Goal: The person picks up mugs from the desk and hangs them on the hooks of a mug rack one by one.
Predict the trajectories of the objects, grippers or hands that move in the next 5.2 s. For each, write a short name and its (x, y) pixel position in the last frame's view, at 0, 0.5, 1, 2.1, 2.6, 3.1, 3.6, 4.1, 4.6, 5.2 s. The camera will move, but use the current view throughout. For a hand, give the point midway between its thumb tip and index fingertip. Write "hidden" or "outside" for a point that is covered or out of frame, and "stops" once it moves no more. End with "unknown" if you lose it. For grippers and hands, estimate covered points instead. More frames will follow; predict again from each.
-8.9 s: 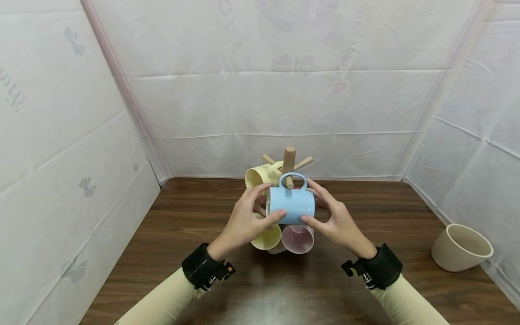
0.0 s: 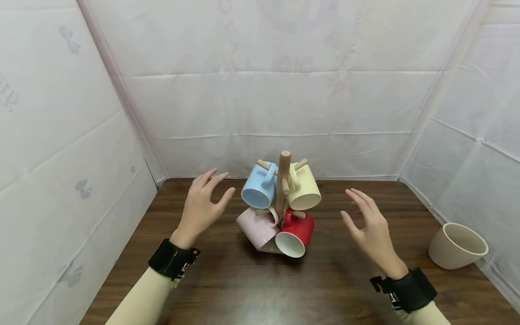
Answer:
large beige mug: (457, 246) (457, 246) (457, 246) (450, 246) (449, 246) (449, 245) (433, 232) (398, 218) (376, 217) (340, 227)
left hand: (223, 183) (215, 196) (213, 203) (212, 209) (212, 211) (213, 211) (216, 209) (225, 210) (237, 215) (264, 225)
right hand: (339, 203) (367, 207) (403, 215) (434, 230) unknown

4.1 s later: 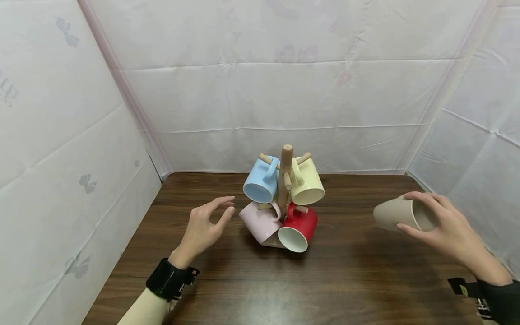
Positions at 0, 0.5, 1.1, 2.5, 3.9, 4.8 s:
large beige mug: (404, 216) (378, 216) (337, 227) (296, 223) (286, 210) hidden
left hand: (227, 205) (238, 210) (265, 221) (267, 220) (259, 208) unknown
right hand: (398, 213) (375, 222) (338, 241) (302, 237) (293, 222) unknown

